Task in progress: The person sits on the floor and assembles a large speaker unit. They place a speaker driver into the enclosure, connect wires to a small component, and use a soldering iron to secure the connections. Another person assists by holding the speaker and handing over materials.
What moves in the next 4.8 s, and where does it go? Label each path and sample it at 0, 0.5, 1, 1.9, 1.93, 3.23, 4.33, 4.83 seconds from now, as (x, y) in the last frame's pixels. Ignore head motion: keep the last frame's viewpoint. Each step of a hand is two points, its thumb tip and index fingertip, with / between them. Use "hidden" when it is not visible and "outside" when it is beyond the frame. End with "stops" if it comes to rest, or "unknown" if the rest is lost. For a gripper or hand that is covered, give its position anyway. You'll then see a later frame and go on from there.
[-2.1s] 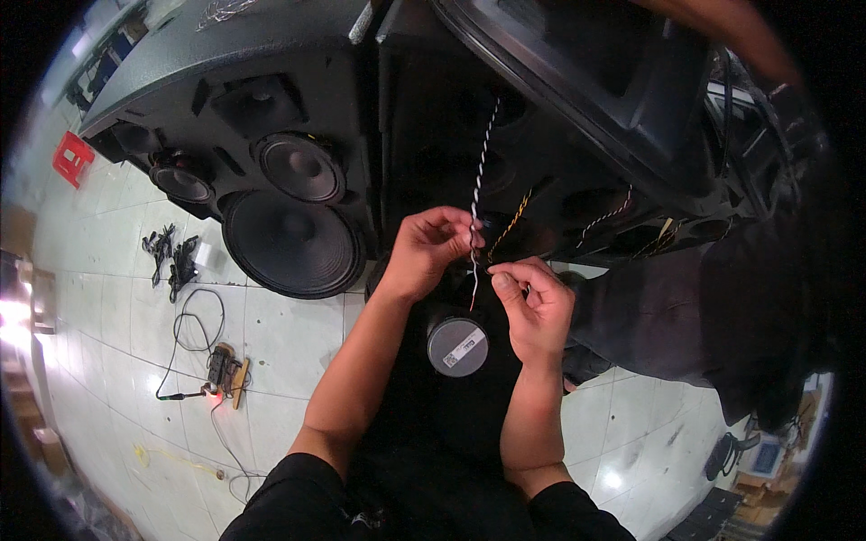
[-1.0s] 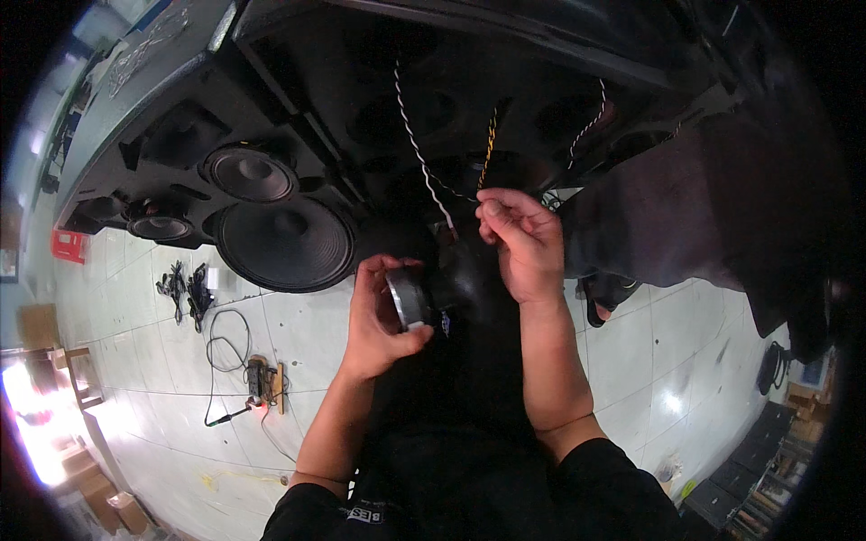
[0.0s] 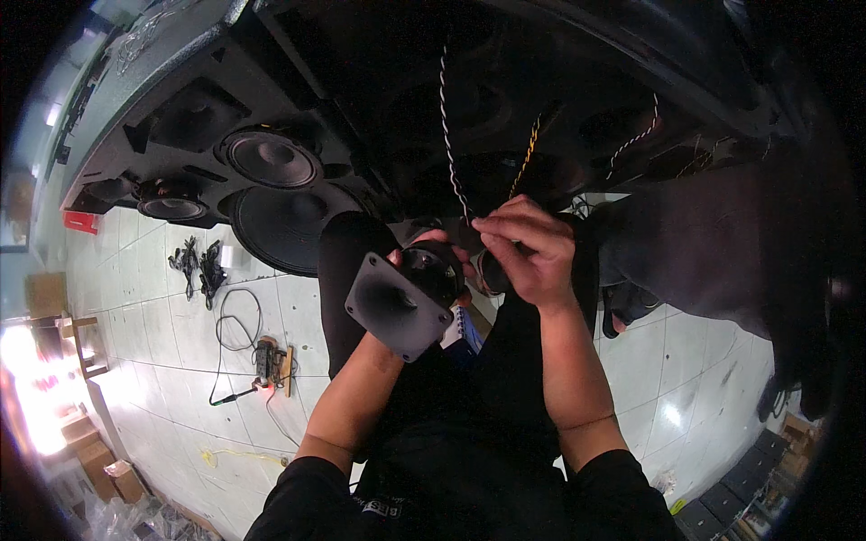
black horn tweeter: (413, 289) (424, 281) (428, 278) (427, 288) (427, 289) (419, 287) (447, 266) (407, 269)
black and white twisted wire: (447, 139) (434, 142) (434, 137) (437, 141) (437, 143) (450, 151) (478, 138) (448, 137)
left hand: (385, 252)/(437, 231) (402, 235)/(444, 220) (398, 239)/(429, 219) (395, 249)/(425, 232) (395, 248)/(426, 232) (400, 241)/(433, 233) (445, 250)/(459, 226) (394, 229)/(432, 222)
right hand: (486, 234)/(480, 219) (486, 258)/(485, 246) (471, 270)/(476, 260) (473, 273)/(480, 266) (473, 274)/(481, 266) (470, 282)/(471, 271) (508, 263)/(491, 263) (498, 243)/(488, 220)

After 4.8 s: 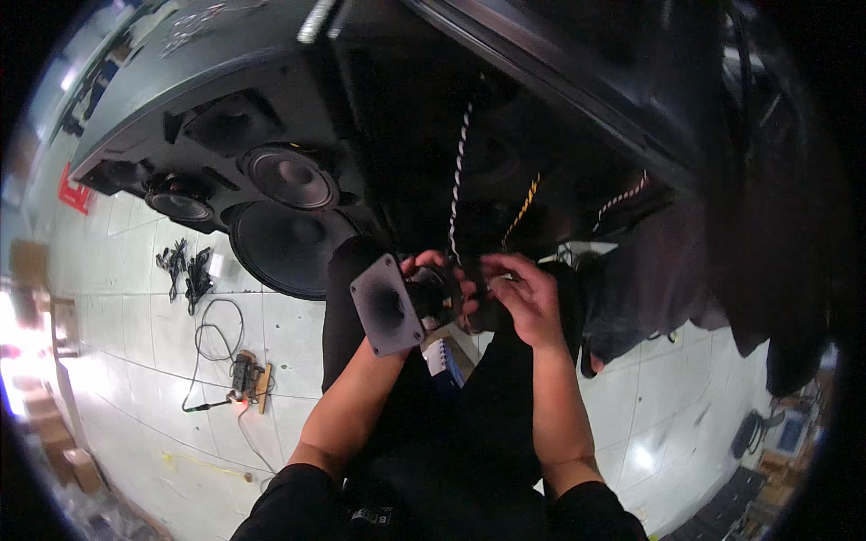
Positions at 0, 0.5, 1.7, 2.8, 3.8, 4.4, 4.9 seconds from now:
black horn tweeter: (409, 299) (403, 299) (392, 292) (421, 248) (443, 285) (453, 280) (453, 275)
black and white twisted wire: (457, 183) (445, 181) (427, 175) (483, 189) (463, 188) (451, 186) (451, 181)
left hand: (400, 261)/(436, 258) (395, 261)/(422, 256) (386, 258)/(410, 250) (397, 262)/(425, 234) (403, 253)/(439, 245) (449, 275)/(455, 236) (420, 249)/(463, 227)
right hand: (492, 282)/(485, 261) (455, 277)/(447, 266) (447, 273)/(436, 259) (492, 280)/(485, 279) (483, 282)/(490, 272) (492, 277)/(497, 267) (478, 285)/(478, 273)

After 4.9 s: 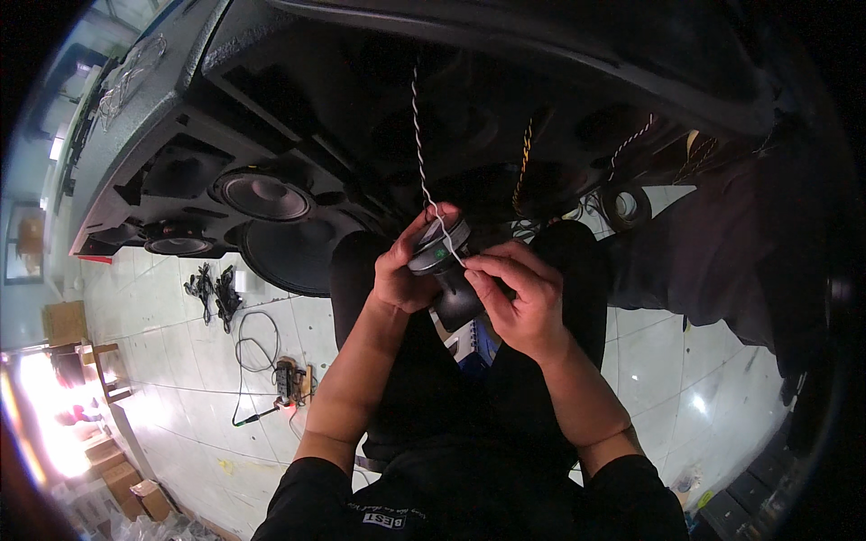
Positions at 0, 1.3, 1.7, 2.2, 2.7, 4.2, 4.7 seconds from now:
left hand: (399, 247)/(453, 207) (416, 251)/(450, 210) (415, 247)/(446, 208) (419, 241)/(446, 204) (420, 237)/(450, 199) (420, 239)/(438, 197) (434, 241)/(436, 196)
right hand: (474, 273)/(471, 261) (473, 261)/(474, 256) (480, 252)/(480, 239) (483, 254)/(481, 242) (471, 258)/(489, 241) (470, 259)/(470, 251) (477, 249)/(479, 249)

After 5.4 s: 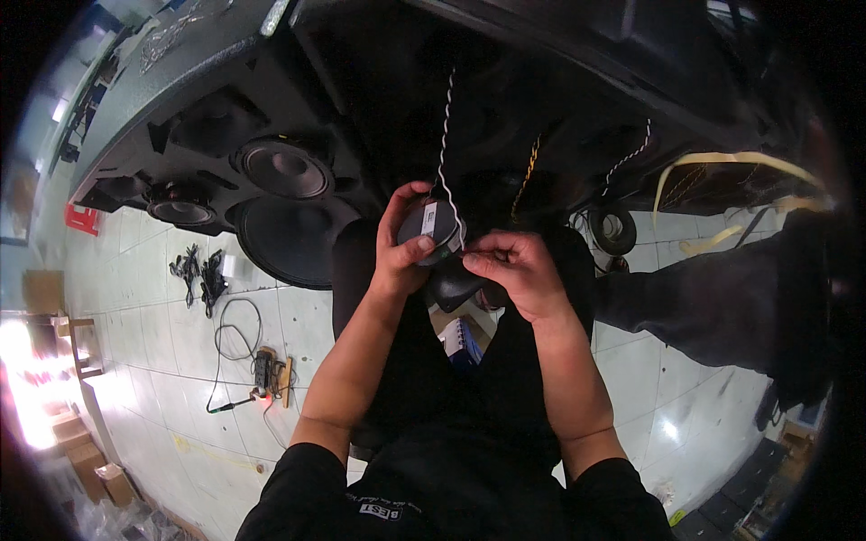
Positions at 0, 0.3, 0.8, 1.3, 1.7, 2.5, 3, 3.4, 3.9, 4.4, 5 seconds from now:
black horn tweeter: (438, 249) (440, 250) (341, 140) (282, 22) (304, 12) outside outside outside outside outside outside
black and white twisted wire: (441, 160) (454, 155) (421, 74) outside outside outside outside outside outside stops
left hand: (426, 242)/(426, 185) (433, 253)/(427, 180) (326, 142)/(355, 31) outside outside (215, 8)/outside (272, 5)/outside outside unknown
right hand: (469, 261)/(465, 257) (473, 262)/(473, 259) (395, 172)/(391, 155) (270, 16)/(264, 15) (276, 3)/outside (326, 57)/(315, 20) outside outside (326, 49)/outside (488, 326)/(486, 306) (434, 334)/(433, 310)

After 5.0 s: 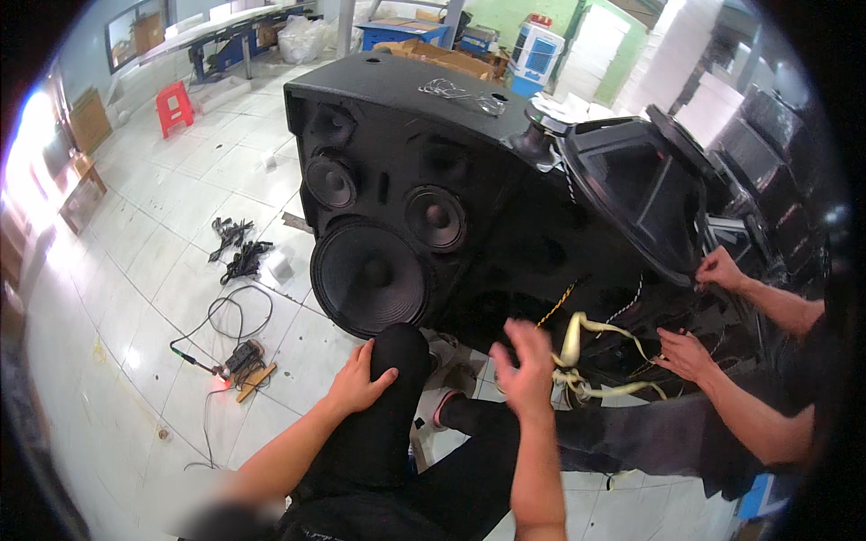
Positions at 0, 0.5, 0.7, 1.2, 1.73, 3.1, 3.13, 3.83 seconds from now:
black horn tweeter: (540, 137) (543, 132) (536, 131) (568, 134) hidden hidden hidden hidden
soldering iron with black and green handle: (196, 362) (196, 362) (196, 362) (196, 362) (196, 362) (197, 267) (204, 265) (274, 283)
left hand: (395, 371)/(370, 340) (355, 383)/(327, 350) (344, 384)/(317, 351) (338, 377)/(321, 356) (260, 403)/(255, 405) (189, 276)/(193, 278) (201, 279)/(205, 279) (290, 383)/(285, 366)
right hand: (499, 345)/(510, 326) (530, 158)/(538, 159) (521, 153)/(530, 155) (546, 161)/(563, 151) (443, 390)/(447, 379) (242, 357)/(234, 342) (244, 351)/(235, 331) (268, 314)/(257, 302)

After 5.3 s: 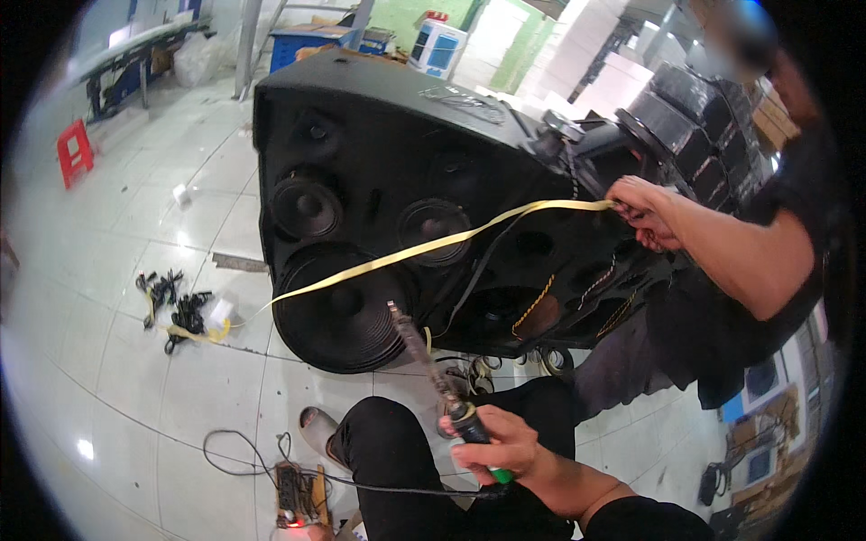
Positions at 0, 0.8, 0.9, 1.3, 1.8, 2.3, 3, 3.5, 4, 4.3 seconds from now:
soldering iron with black and green handle: (449, 399) (597, 280) (595, 277) (616, 253) (624, 216) (591, 222) (574, 202) (618, 212) (594, 234) (577, 232)
bundle of silver solder wire: (463, 104) (463, 104) (463, 104) (479, 118) (439, 161) (540, 243) (498, 229) (491, 158) (481, 147) (479, 143)
left hand: (322, 517)/(318, 519) (461, 133)/(457, 102) (462, 117)/(455, 87) (470, 114)/(464, 112) (444, 145)/(438, 147) (542, 254)/(537, 252) (532, 235)/(528, 238) (518, 151)/(511, 155) (513, 144)/(504, 145) (516, 143)/(507, 141)
right hand: (457, 455)/(454, 452) (596, 343)/(600, 323) (589, 337)/(606, 318) (604, 310)/(635, 285) (619, 280)/(641, 260) (580, 258)/(596, 256) (578, 252)/(592, 237) (646, 256)/(637, 220) (607, 261)/(611, 240) (587, 254)/(596, 235)

